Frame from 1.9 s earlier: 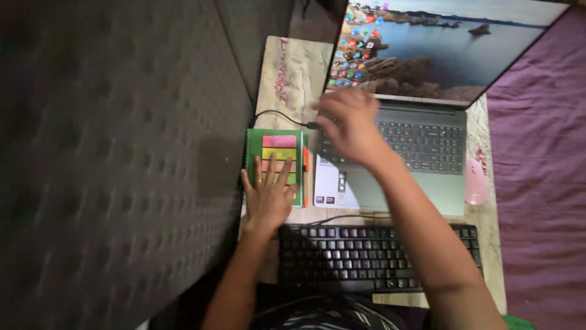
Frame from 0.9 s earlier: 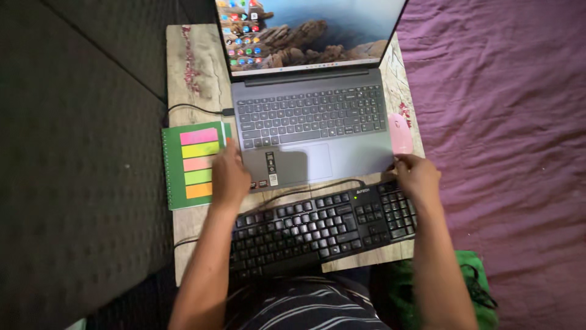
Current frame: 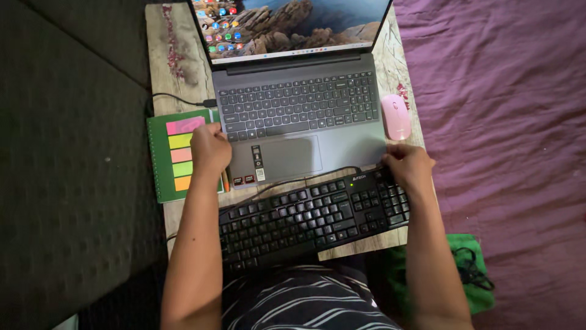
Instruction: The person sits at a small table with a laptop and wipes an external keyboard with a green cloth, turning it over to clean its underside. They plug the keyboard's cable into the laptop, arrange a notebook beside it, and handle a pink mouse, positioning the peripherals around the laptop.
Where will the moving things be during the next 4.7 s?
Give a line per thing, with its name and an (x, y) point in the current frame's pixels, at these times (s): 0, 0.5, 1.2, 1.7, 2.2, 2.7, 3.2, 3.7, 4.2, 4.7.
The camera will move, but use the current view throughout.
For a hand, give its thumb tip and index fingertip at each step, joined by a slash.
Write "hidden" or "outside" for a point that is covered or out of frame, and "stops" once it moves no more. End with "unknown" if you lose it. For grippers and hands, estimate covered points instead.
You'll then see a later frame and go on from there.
left hand: (220, 134)/(227, 132) (196, 222)/(188, 206) (202, 225)/(203, 225) (197, 223)/(197, 222) (187, 213)/(185, 209) (195, 240)/(177, 248) (155, 263)/(150, 267) (164, 263)/(159, 256) (200, 225)/(199, 224) (190, 200)/(190, 204)
right hand: (385, 157)/(389, 150) (426, 185)/(425, 177) (420, 208)/(417, 196) (406, 204)/(411, 191) (319, 191)/(313, 184) (293, 184)/(291, 182) (290, 174)/(292, 172) (323, 175)/(322, 166) (422, 199)/(419, 186) (418, 204)/(415, 190)

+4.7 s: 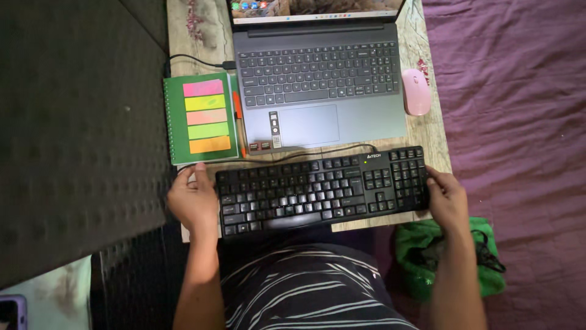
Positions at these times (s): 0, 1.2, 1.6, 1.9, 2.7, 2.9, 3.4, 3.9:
black power adapter with bundled cable: (438, 255) (438, 255) (438, 255) (438, 255) (438, 255) (438, 255) (479, 249) (488, 279)
left hand: (201, 163)/(201, 168) (213, 175)/(213, 161) (209, 169)/(209, 165) (210, 169)/(209, 164) (250, 157)/(237, 143) (321, 164)/(313, 150) (382, 199)/(379, 185) (366, 207)/(365, 196)
right hand: (430, 180)/(428, 167) (427, 158)/(424, 149) (427, 158)/(424, 150) (426, 157)/(423, 149) (421, 268)/(469, 229) (470, 244)/(500, 230) (448, 234)/(480, 239) (487, 271)/(508, 270)

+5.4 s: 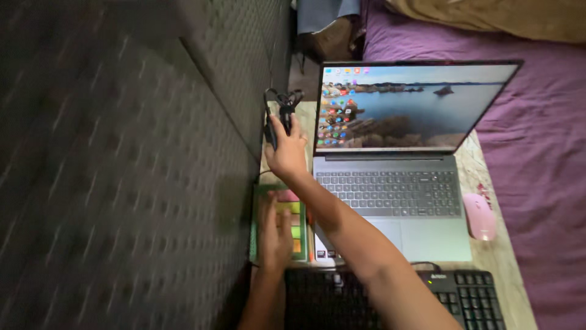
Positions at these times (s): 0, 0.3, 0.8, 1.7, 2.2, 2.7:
black power adapter with bundled cable: (279, 115) (282, 116) (285, 117) (302, 148) stops
pink mouse: (479, 216) (479, 216) (479, 216) (460, 211) (478, 221) (393, 298)
left hand: (286, 212)/(274, 194) (289, 217)/(280, 202) (289, 220)/(282, 207) (335, 271)/(328, 251) (368, 278)/(366, 252) (363, 267)/(396, 258)
right hand: (269, 146)/(274, 115) (270, 145)/(273, 119) (261, 152)/(272, 120) (453, 220)/(468, 204) (463, 237)/(491, 220) (541, 324)/(557, 313)

